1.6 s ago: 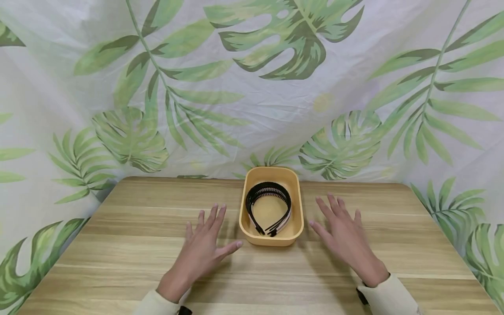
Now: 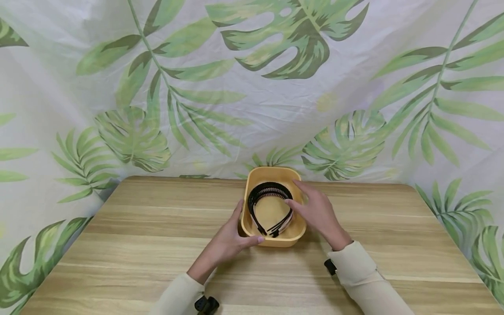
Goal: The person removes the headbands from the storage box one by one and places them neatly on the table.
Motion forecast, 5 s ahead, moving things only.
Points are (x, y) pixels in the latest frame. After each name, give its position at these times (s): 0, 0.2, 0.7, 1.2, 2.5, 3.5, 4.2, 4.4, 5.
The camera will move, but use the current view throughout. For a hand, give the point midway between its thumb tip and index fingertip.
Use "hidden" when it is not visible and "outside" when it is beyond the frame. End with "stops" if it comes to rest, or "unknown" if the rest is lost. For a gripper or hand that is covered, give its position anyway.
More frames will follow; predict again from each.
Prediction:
thin black headband: (271, 207) (271, 207) (271, 207) (271, 207) (271, 207) (272, 205) (273, 205) (274, 204) (278, 199)
right hand: (280, 189) (277, 186) (275, 184) (273, 183) (271, 185) (271, 185) (271, 184) (271, 183) (277, 178)

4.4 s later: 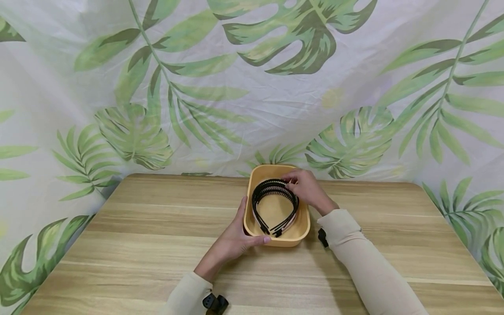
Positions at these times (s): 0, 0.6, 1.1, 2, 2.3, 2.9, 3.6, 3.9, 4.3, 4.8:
thin black headband: (277, 203) (282, 199) (293, 194) (315, 187) (323, 187) (330, 187) (329, 191) (328, 194) (328, 196) (326, 197)
right hand: (274, 182) (280, 177) (290, 173) (311, 168) (319, 168) (326, 169) (323, 173) (321, 177) (320, 180) (320, 182)

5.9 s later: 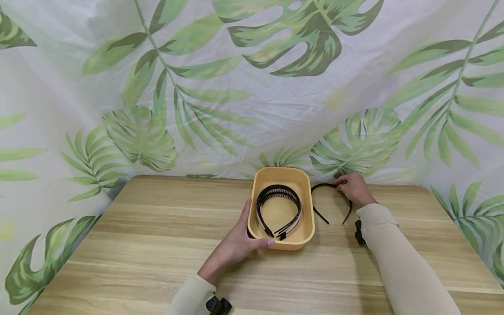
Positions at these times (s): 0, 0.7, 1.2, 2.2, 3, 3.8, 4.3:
right hand: (325, 185) (327, 183) (327, 183) (305, 185) (288, 186) (280, 187) (279, 187)

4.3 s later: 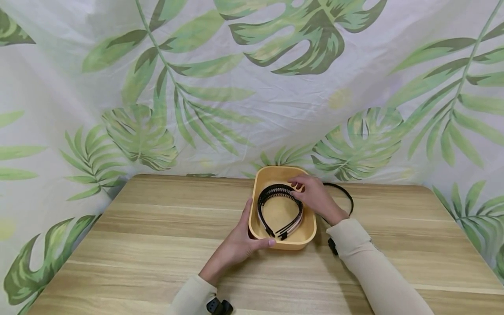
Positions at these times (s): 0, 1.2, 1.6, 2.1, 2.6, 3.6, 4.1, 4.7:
black wavy headband: (280, 208) (280, 208) (280, 208) (281, 206) (284, 205) (296, 202) (306, 200) (322, 197)
right hand: (280, 187) (279, 189) (280, 188) (280, 186) (282, 183) (291, 178) (301, 176) (318, 174)

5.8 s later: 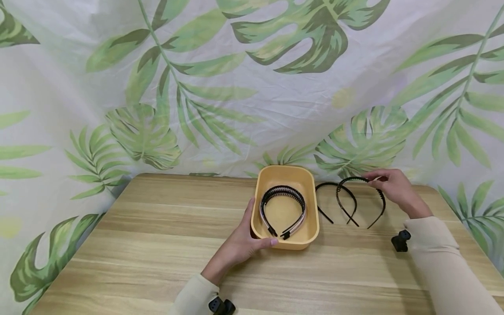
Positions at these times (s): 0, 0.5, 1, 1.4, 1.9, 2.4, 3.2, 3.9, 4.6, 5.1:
black wavy headband: (361, 201) (373, 204) (375, 206) (379, 207) stops
right hand: (354, 179) (365, 183) (367, 185) (372, 186) (373, 188) (373, 188) (372, 188) (376, 189) (370, 180) (351, 175)

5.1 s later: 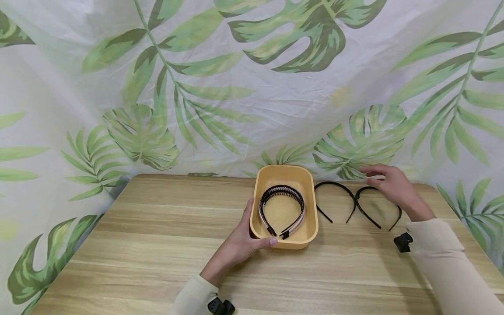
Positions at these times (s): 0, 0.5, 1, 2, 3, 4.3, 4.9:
right hand: (349, 174) (334, 174) (316, 178) (296, 184) (285, 185) (279, 187) (280, 188)

